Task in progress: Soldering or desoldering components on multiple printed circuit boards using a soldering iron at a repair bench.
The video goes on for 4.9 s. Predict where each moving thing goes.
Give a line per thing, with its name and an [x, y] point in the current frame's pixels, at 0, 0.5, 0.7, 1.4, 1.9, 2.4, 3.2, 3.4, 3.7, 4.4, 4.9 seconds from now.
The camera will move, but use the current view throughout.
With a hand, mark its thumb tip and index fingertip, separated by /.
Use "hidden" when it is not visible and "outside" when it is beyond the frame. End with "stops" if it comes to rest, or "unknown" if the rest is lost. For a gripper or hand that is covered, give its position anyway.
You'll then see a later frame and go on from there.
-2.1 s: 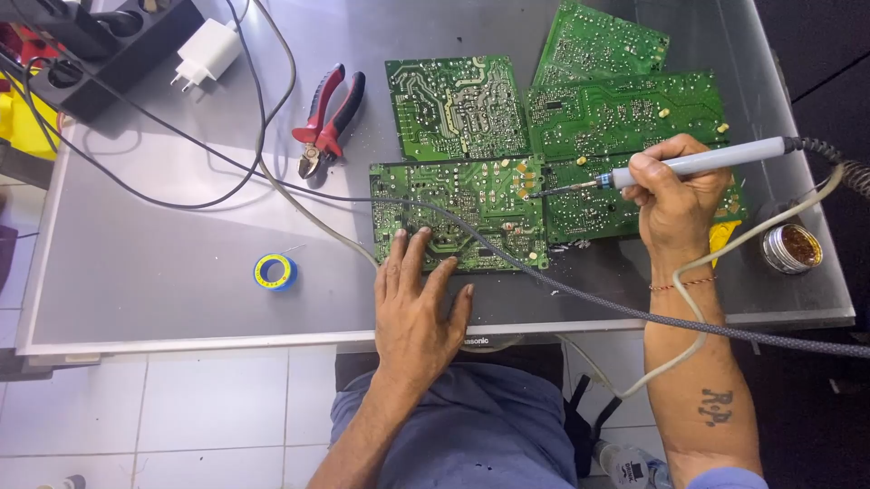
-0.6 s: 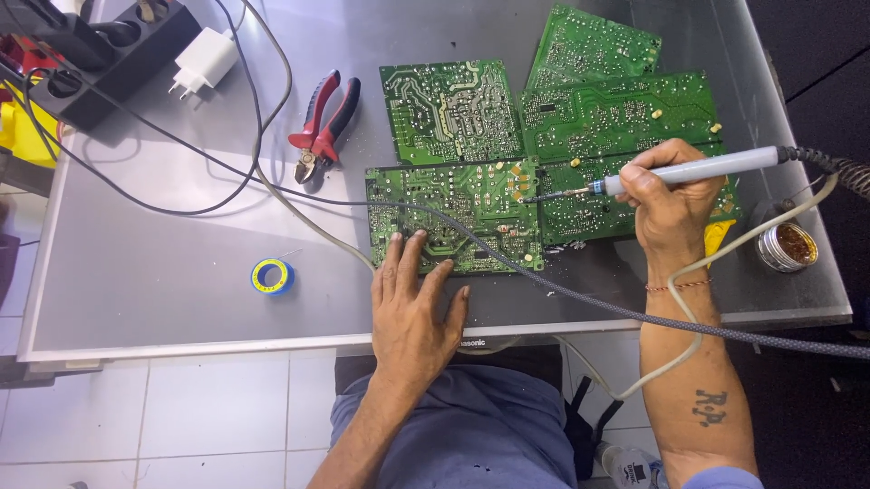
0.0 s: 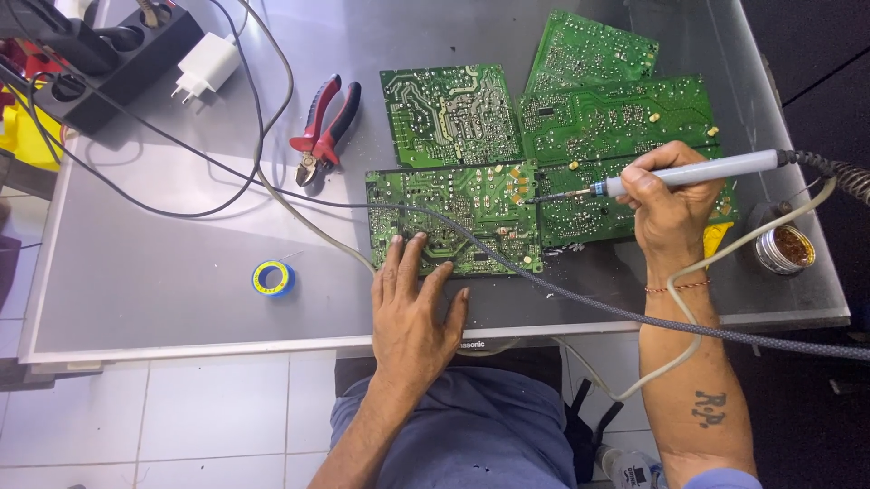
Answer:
grey-handled soldering iron: [676, 177] [673, 177] [673, 178] [671, 177] [665, 173] [666, 173] [665, 208] [665, 213] stops
right hand: [629, 171]/[632, 173] [625, 173]/[629, 176] [625, 173]/[630, 175] [624, 170]/[629, 175] [624, 162]/[629, 170] [624, 166]/[628, 173] [630, 194]/[635, 196] stops

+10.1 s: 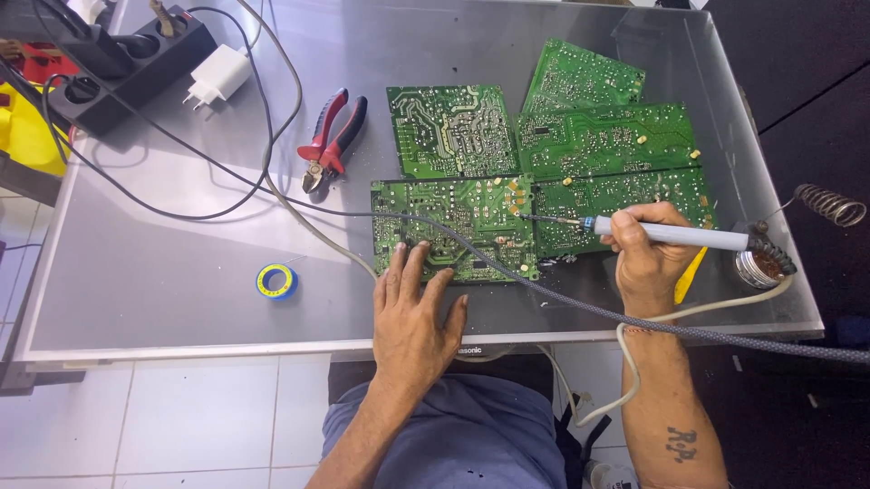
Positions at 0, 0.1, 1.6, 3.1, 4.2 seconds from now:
grey-handled soldering iron: [651, 232] [651, 232] [647, 230] [656, 227] [683, 307]
left hand: [461, 299]/[451, 273] [462, 299]/[450, 273] [421, 310]/[415, 288] [303, 295]/[281, 260] [297, 290]/[271, 260]
right hand: [614, 211]/[622, 217] [615, 211]/[621, 217] [620, 214]/[622, 218] [631, 213]/[639, 216] [658, 285]/[659, 287]

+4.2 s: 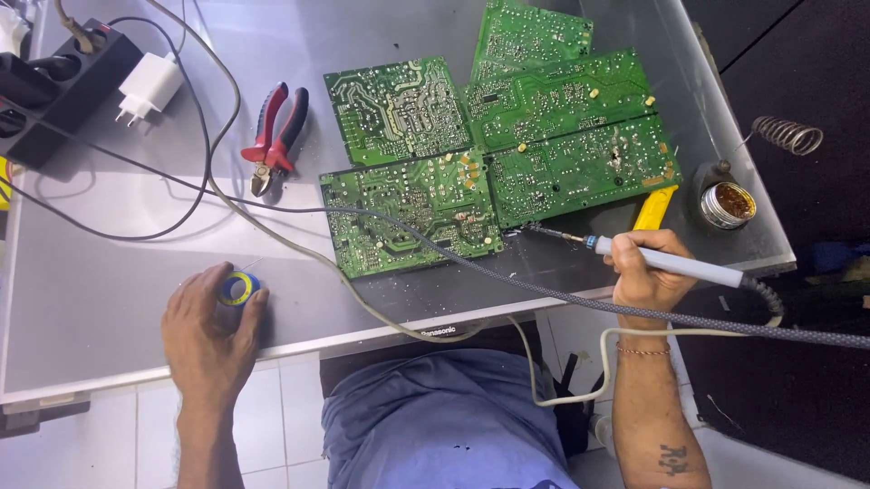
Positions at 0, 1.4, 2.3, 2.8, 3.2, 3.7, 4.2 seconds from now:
grey-handled soldering iron: [647, 257] [623, 221] [618, 195] [602, 193] stops
right hand: [621, 238]/[623, 241] [593, 203]/[601, 211] [588, 176]/[594, 183] [568, 172]/[576, 179] stops

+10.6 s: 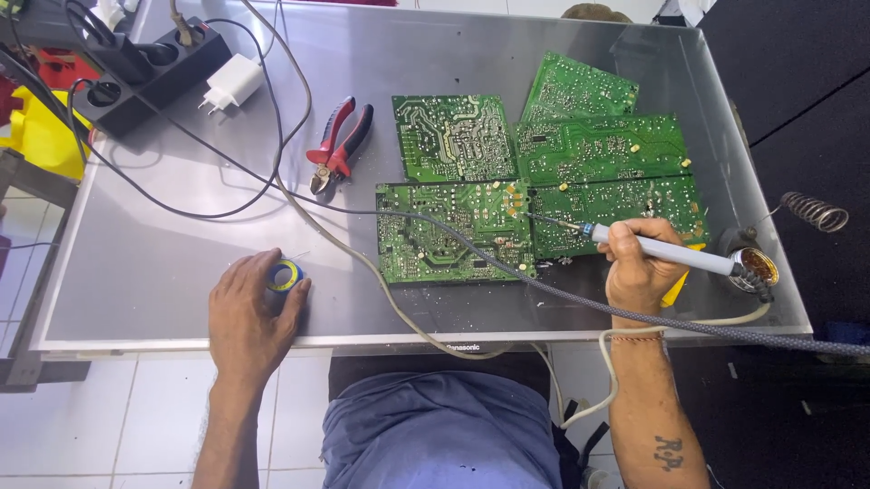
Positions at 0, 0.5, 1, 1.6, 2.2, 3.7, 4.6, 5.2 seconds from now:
grey-handled soldering iron: [642, 244] [692, 303] [683, 328] [664, 325] [655, 320] [681, 332] [631, 249] [630, 247]
right hand: [613, 222]/[620, 229] [668, 279]/[670, 286] [666, 306]/[667, 309] [647, 301]/[651, 306] [637, 299]/[638, 302] [662, 309]/[664, 312] [606, 228]/[613, 233] [604, 226]/[610, 230]

